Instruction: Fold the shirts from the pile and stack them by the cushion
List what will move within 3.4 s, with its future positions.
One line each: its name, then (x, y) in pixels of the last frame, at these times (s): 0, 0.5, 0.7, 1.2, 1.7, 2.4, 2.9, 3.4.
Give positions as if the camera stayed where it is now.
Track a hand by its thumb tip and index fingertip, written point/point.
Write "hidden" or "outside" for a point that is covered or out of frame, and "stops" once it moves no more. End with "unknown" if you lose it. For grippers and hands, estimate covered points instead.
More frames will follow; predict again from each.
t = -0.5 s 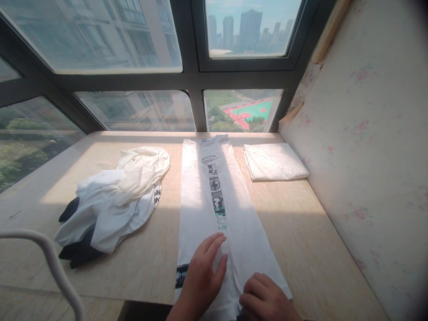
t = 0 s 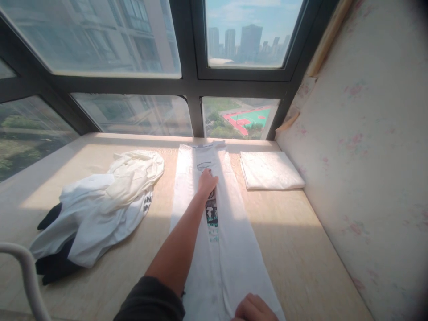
left hand: (217, 175)/(211, 170) (211, 180)/(210, 172) (207, 180)/(208, 173) (208, 176)/(204, 176) (196, 174)/(200, 172) (208, 190)/(208, 178) (204, 248)/(207, 238) outside

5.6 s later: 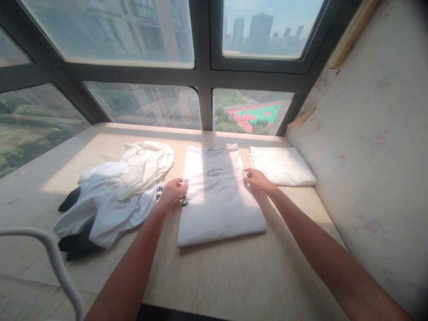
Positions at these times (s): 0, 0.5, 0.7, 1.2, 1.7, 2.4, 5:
white T-shirt with graphic print: (217, 196) (216, 199) (217, 198) (221, 235) (226, 247) (227, 246) (229, 259)
left hand: (189, 181)/(186, 176) (198, 186)/(197, 177) (216, 198)/(214, 184) (216, 238)/(217, 216) (219, 254)/(221, 231) (219, 256)/(221, 230) unknown
right hand: (242, 171)/(243, 170) (236, 183)/(230, 177) (224, 195)/(222, 184) (232, 233)/(226, 215) (238, 207)/(240, 191) (231, 191)/(234, 179) (309, 246)/(308, 226)

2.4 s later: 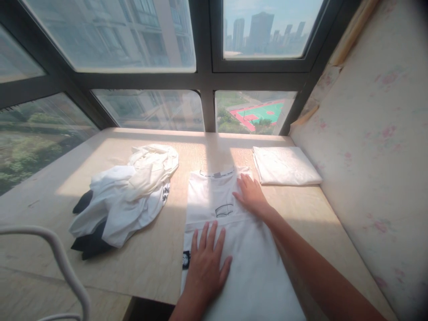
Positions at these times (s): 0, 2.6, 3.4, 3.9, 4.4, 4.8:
white T-shirt with graphic print: (232, 245) (235, 258) (225, 218) (226, 220) stops
right hand: (235, 192)/(238, 179) (314, 244)/(313, 224) (260, 198)/(258, 190) (268, 230)/(268, 220) (275, 228)/(270, 221) (274, 240)/(266, 223)

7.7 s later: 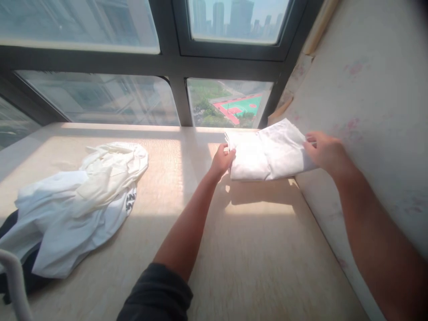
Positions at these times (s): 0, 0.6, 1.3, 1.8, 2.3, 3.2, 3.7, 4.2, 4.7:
white T-shirt with graphic print: (269, 153) (264, 162) stops
cream Stay Active T-shirt: (114, 170) (114, 170) (149, 177) (175, 183) (197, 210) (200, 216) (206, 214) (200, 222) (203, 255)
left hand: (233, 153)/(230, 149) (210, 213)/(215, 210) unknown
right hand: (304, 142)/(306, 138) (225, 211)/(221, 212) (215, 206)/(209, 206) (226, 194)/(227, 184) (215, 209)/(212, 201) (233, 242)/(231, 232) (215, 274)/(216, 255) (222, 307)/(218, 306) outside

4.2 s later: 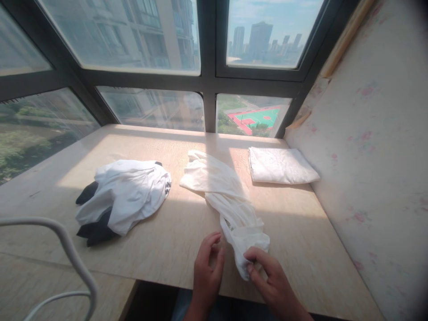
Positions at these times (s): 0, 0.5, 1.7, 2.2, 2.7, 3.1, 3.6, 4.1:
cream Stay Active T-shirt: (227, 205) (231, 231) (247, 217) (234, 228) stops
left hand: (220, 251)/(220, 237) (217, 259)/(220, 249) (185, 216)/(176, 201) (209, 218)/(208, 213) (208, 229)/(200, 221) (209, 239)/(210, 239) (201, 235)/(203, 238) (219, 250)/(207, 268)
right hand: (248, 266)/(243, 269) (273, 276)/(273, 283) (335, 209)/(328, 200) (278, 215)/(273, 211) (288, 217)/(286, 211) (290, 216)/(289, 217) (301, 213)/(295, 221) (310, 207)/(306, 211)

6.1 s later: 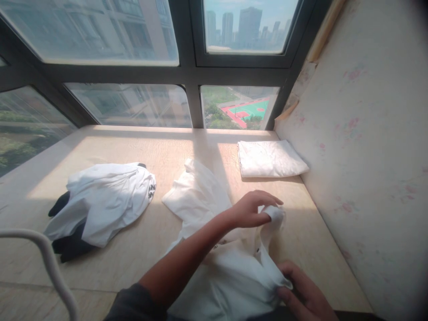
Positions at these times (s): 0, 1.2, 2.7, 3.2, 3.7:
cream Stay Active T-shirt: (217, 250) (231, 237) (184, 151) (210, 181) (218, 211)
left hand: (273, 217)/(282, 218) (187, 214)/(187, 218) unknown
right hand: (286, 279)/(278, 274) (263, 211)/(267, 217) unknown

